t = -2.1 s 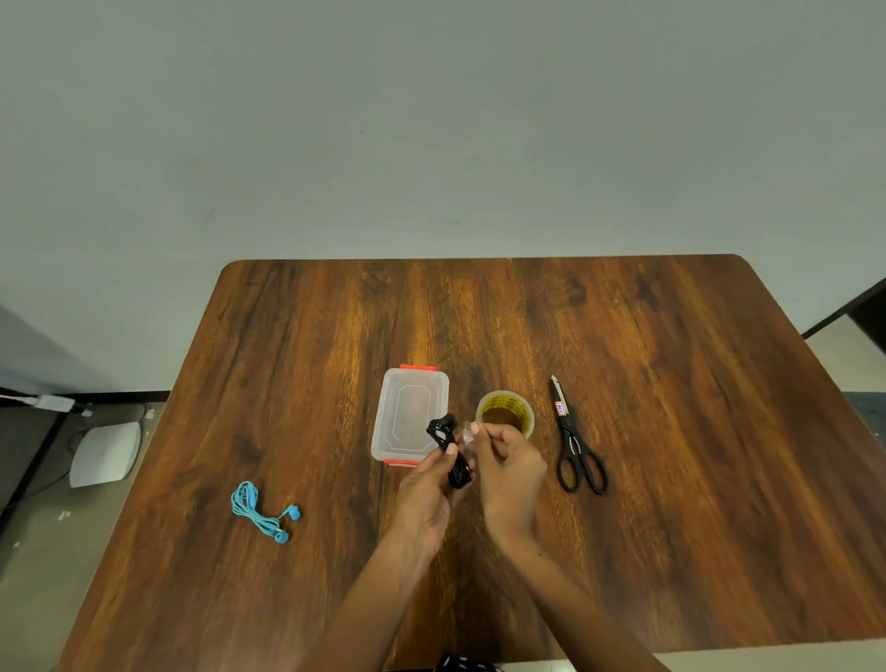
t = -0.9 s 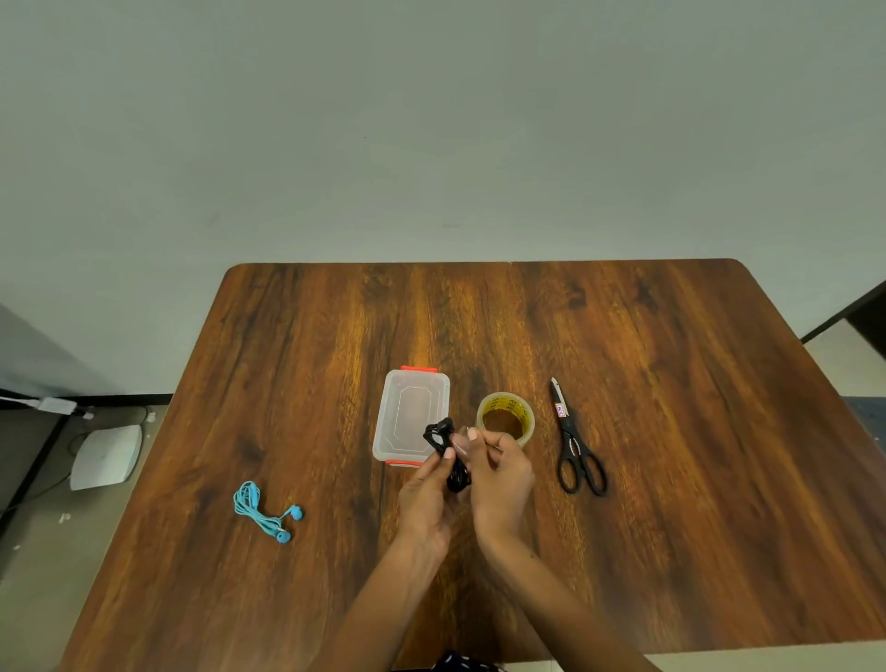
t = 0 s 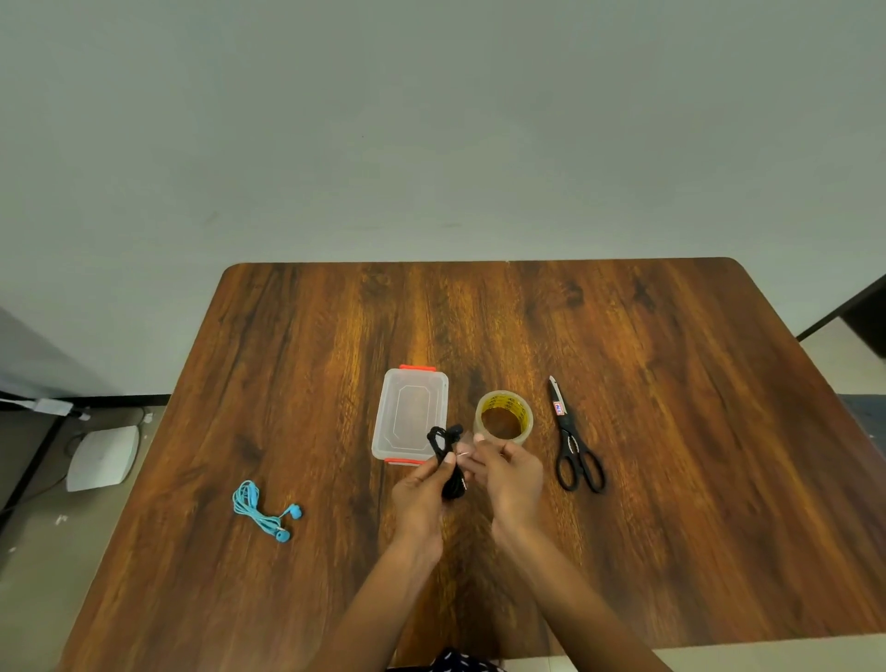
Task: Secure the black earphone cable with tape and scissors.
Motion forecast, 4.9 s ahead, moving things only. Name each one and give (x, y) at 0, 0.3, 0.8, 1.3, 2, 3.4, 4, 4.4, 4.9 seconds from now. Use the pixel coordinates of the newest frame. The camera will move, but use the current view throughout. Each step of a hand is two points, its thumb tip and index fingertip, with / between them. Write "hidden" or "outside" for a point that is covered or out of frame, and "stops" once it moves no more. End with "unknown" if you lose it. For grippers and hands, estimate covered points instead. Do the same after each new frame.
black earphones: (450, 460) (442, 462) (451, 464) (446, 470) (465, 481) (471, 467) (470, 460) stops
strip of clear tape: (464, 449) (459, 452) (463, 454) (452, 458) (466, 479) (468, 461) (469, 447) stops
left hand: (454, 461)/(458, 449) (444, 462)/(454, 449) (453, 465)/(474, 455) (445, 473)/(459, 462) (464, 483)/(478, 476) (469, 477)/(471, 467) (457, 461)/(459, 457) (461, 464)/(464, 457) (461, 466)/(466, 463)
right hand: (479, 439)/(471, 442) (470, 446)/(462, 449) (476, 449)/(469, 448) (477, 465)/(471, 443) (455, 463)/(459, 464) (468, 450)/(468, 456) (472, 451)/(476, 444) (484, 438)/(490, 448) (477, 467)/(478, 443)

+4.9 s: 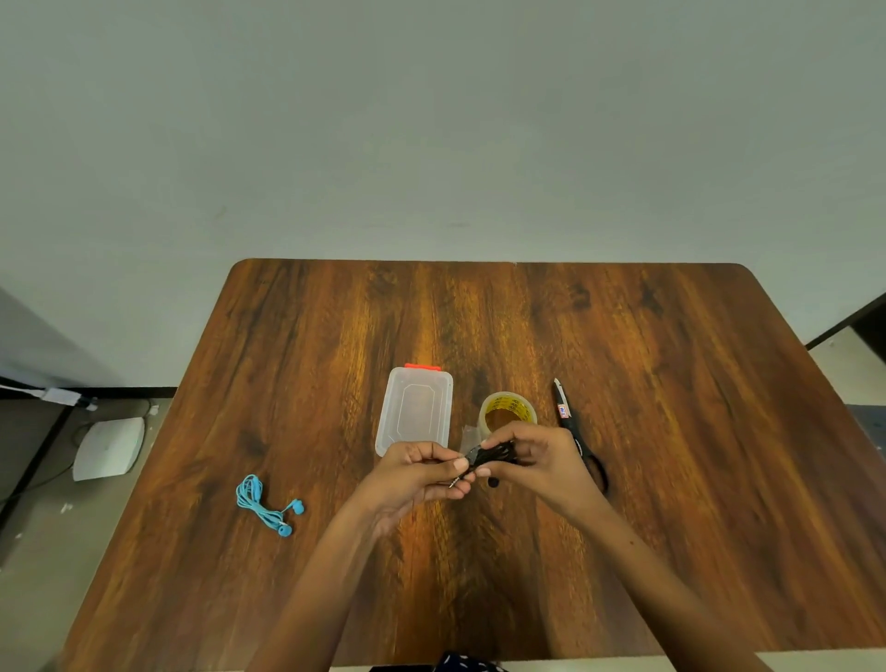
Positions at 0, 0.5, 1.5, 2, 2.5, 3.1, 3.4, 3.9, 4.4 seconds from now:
black earphones: (478, 457) (477, 456) (476, 443) (484, 441) (495, 444) (478, 430) (476, 429) (472, 426) (491, 439)
left hand: (464, 467)/(470, 463) (471, 466)/(468, 463) (465, 454)/(467, 450) (475, 459)/(480, 457) (499, 472)/(501, 465) (480, 465)/(493, 449) (477, 464)/(492, 442) (472, 463)/(480, 434) (495, 474)/(500, 454)
right hand: (481, 468)/(482, 444) (484, 461)/(484, 450) (501, 432)/(471, 441) (486, 454)/(485, 438) (494, 451)/(471, 438) (486, 439)/(476, 439) (484, 441)/(486, 427) (494, 433)/(486, 425) (482, 445)/(474, 441)

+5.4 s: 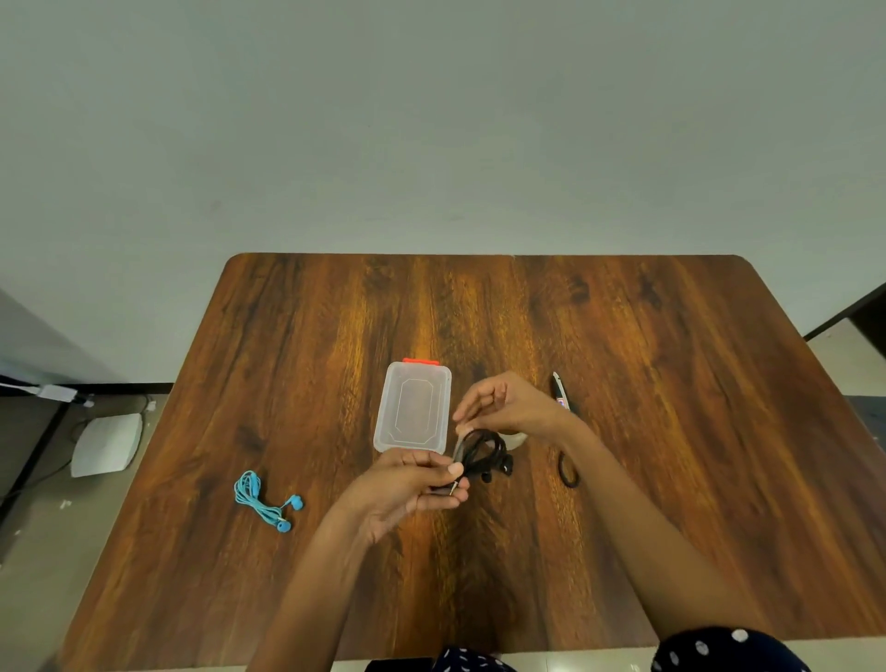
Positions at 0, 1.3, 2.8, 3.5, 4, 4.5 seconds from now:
black earphones: (476, 459) (465, 482) (472, 450) (455, 440) (454, 457) (456, 458)
strip of clear tape: (460, 445) (456, 460) (474, 396) (460, 435) (452, 444) hidden
left hand: (464, 474)/(468, 470) (450, 485)/(448, 486) (471, 473)/(480, 466) (452, 458)/(455, 448) (456, 476)/(464, 470) (466, 464)/(469, 482)
right hand: (463, 426)/(455, 419) (455, 425)/(455, 455) (486, 390)/(475, 397) (464, 438)/(455, 438) (462, 448)/(450, 442) (453, 448)/(449, 443)

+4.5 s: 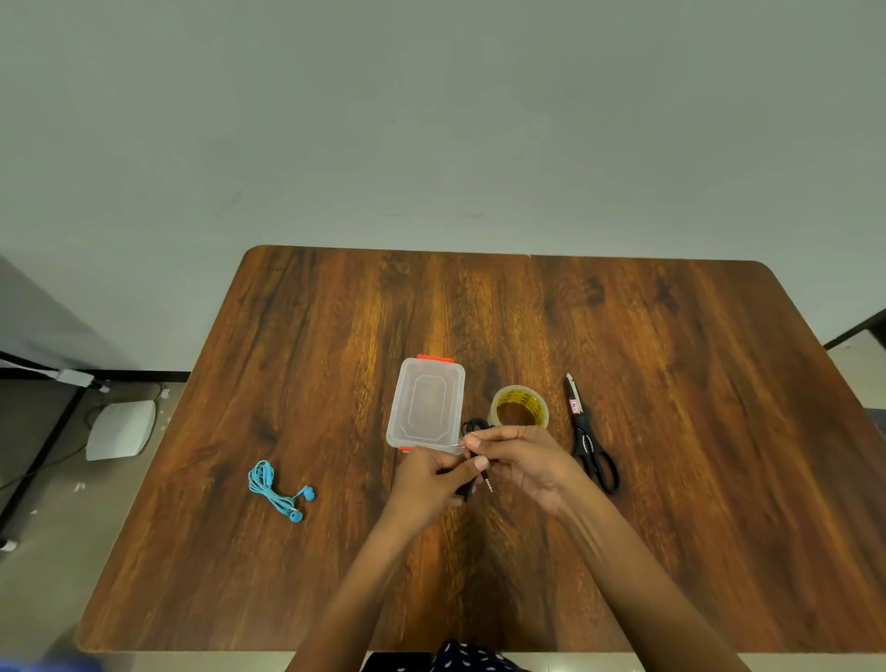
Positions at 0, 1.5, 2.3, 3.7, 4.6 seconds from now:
left hand: (481, 460)/(483, 479) (476, 469)/(488, 476) (467, 459)/(483, 453) (472, 473)/(492, 497) (459, 462)/(470, 460)
right hand: (468, 444)/(464, 440) (466, 464)/(473, 461) (474, 452)/(476, 455) (481, 481)/(478, 472) (479, 457)/(481, 453)

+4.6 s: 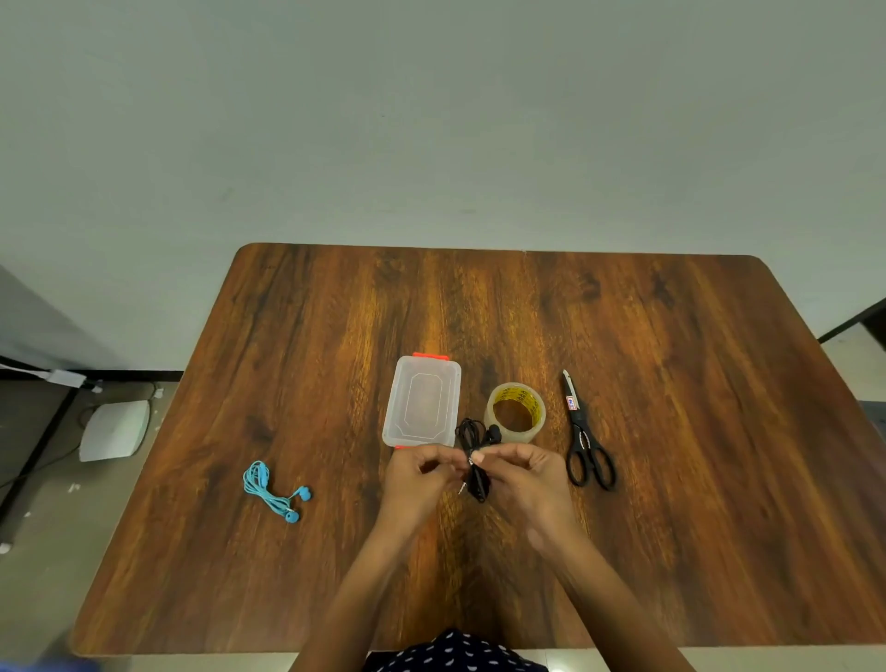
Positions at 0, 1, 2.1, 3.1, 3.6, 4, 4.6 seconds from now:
black earphones: (475, 459) (452, 463) (465, 479) (452, 471) (449, 469) (456, 453) (468, 429)
left hand: (455, 461)/(467, 459) (451, 442)/(458, 443) (462, 474)/(463, 464) (449, 455)/(451, 446) (444, 457)/(445, 454) (441, 426)/(449, 436) (459, 430)/(462, 426)
right hand: (476, 456)/(477, 452) (464, 480)/(462, 481) (464, 463)/(467, 464) (465, 488)/(458, 461) (447, 473)/(444, 457) (455, 457)/(451, 448) (476, 428)/(464, 432)

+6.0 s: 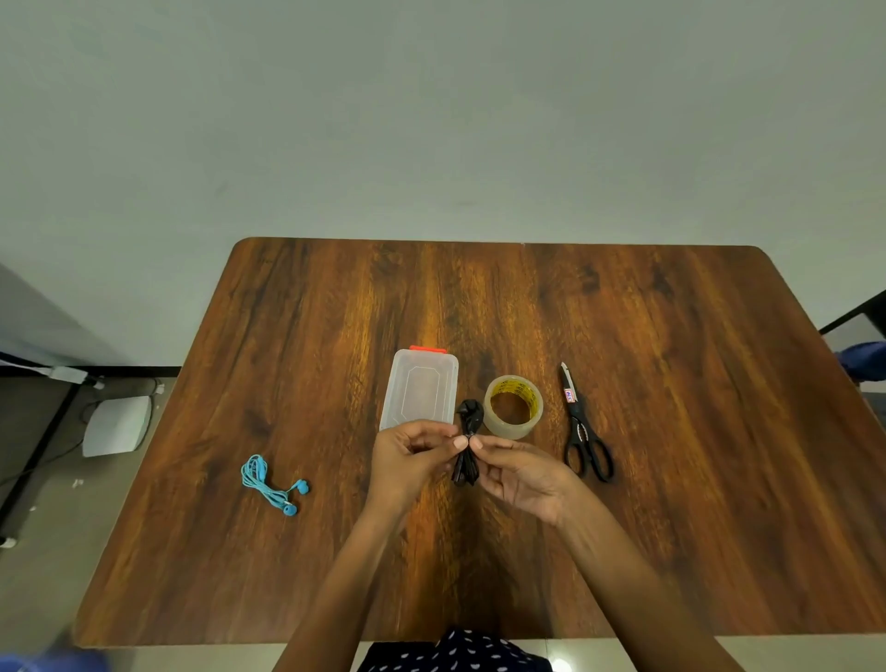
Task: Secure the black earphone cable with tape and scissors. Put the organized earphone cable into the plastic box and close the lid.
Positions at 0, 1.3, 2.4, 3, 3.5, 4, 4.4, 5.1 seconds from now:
black earphones: (468, 442) (343, 442) (278, 429) (293, 443) stops
clear plastic box with red latches: (419, 398) (419, 398) (423, 399) (413, 478) (417, 488) stops
clear plastic lid: (419, 394) (419, 394) (424, 395) (414, 474) (418, 484) (420, 485) (419, 486) (408, 418)
left hand: (461, 440)/(458, 430) (349, 441)/(349, 436) (325, 433)/(332, 424) (373, 443)/(364, 433) (371, 480)/(367, 474) (370, 484)/(364, 478) (349, 493)/(349, 480) (351, 430)/(355, 411)
right hand: (471, 451)/(463, 442) (355, 445)/(355, 439) (355, 409)/(356, 395) (427, 519)/(401, 475) (467, 482)/(470, 469) (444, 500)/(458, 450) (443, 528)/(447, 460) (442, 388)/(445, 409)

